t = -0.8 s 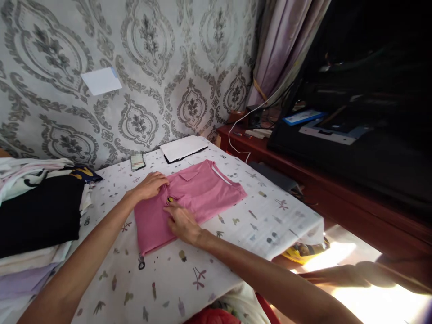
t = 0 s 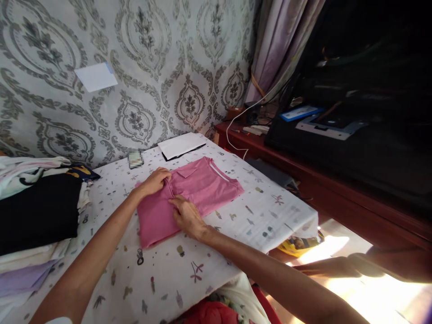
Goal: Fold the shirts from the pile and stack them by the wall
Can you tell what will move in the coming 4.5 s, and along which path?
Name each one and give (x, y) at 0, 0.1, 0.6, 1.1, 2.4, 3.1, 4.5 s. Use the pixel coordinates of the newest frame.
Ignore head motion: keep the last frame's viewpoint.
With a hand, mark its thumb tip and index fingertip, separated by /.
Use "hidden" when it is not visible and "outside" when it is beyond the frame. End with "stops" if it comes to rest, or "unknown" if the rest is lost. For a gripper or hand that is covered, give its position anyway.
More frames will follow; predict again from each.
left hand: (161, 182)/(168, 183) (163, 182)/(171, 182) (161, 188)/(166, 184) (156, 185)/(158, 177) (141, 187)/(139, 185) (143, 253)/(154, 246) (148, 250)/(151, 255)
right hand: (175, 210)/(164, 203) (177, 210)/(167, 204) (179, 210)/(170, 204) (160, 195)/(154, 189) (149, 190)/(153, 180) (149, 196)/(149, 187) (148, 212)/(149, 198)

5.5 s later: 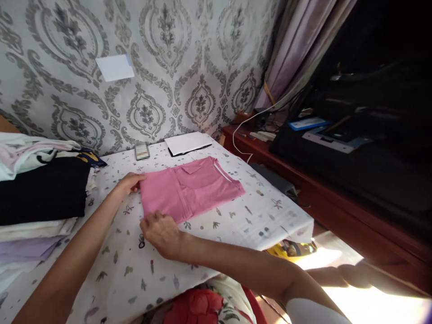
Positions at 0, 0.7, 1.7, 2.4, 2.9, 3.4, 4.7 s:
pink T-shirt: (188, 190) (208, 180) (214, 184) (211, 181) (212, 184) (210, 187) (213, 181)
left hand: (152, 177)/(142, 179) (187, 147)/(183, 146) (216, 157)/(214, 152) (229, 191)/(223, 183) (193, 163)/(195, 163) unknown
right hand: (150, 230)/(146, 226) (213, 191)/(209, 181) (240, 187)/(233, 184) (189, 175)/(185, 171) (197, 152)/(195, 148) (200, 163)/(200, 159) (212, 209)/(212, 210)

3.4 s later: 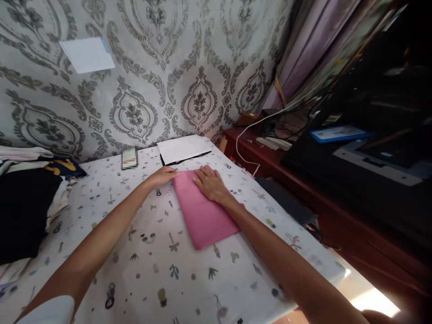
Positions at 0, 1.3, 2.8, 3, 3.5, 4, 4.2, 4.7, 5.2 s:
pink T-shirt: (205, 207) (208, 207) (207, 205) (207, 203) (181, 212) (180, 208) (182, 178) (185, 150) (182, 149)
right hand: (194, 178)/(195, 171) (203, 264)/(204, 259) (214, 178)/(217, 177) (206, 176)/(211, 175) (216, 199)/(223, 204) (201, 188)/(204, 189) (203, 162)/(205, 163) (203, 145)/(204, 143) (204, 144)/(200, 138)

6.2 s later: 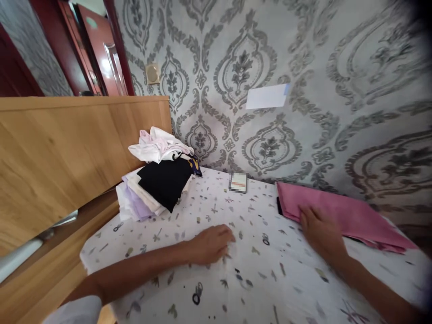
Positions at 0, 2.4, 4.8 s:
pink T-shirt: (337, 217) outside outside
black T-shirt: (165, 180) (261, 245) (297, 308)
right hand: (303, 215)/(299, 207) (389, 272)/(356, 247) unknown

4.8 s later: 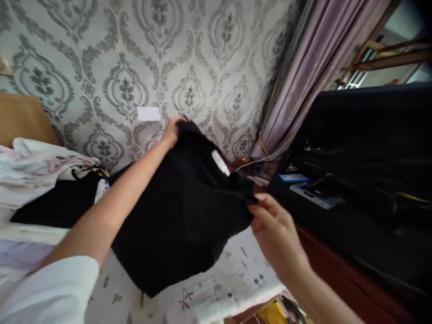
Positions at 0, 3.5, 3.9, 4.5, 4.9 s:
black T-shirt: (179, 212) (168, 247) (173, 243) (180, 240) (180, 246)
right hand: (245, 203)/(248, 202) (256, 271)/(240, 263) (237, 242)/(239, 242) (251, 245)/(250, 243) (202, 211)/(196, 207)

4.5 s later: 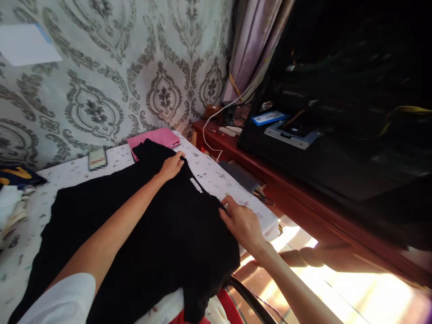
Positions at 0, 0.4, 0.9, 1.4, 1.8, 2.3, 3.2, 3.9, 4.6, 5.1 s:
black T-shirt: (135, 238) (140, 242) (141, 234) (142, 224) (143, 225) (139, 228) (132, 238) (142, 234) stops
left hand: (183, 162)/(186, 157) (156, 187)/(158, 174) (63, 201)/(65, 193) (101, 194)/(105, 185) (75, 190)/(78, 182) (69, 191)/(71, 190) unknown
right hand: (224, 209)/(223, 206) (164, 189)/(159, 185) (167, 166)/(169, 159) (157, 159)/(156, 157) (159, 147)/(160, 141) (158, 144)/(159, 141) (182, 161)/(181, 165) (184, 158)/(184, 159) stops

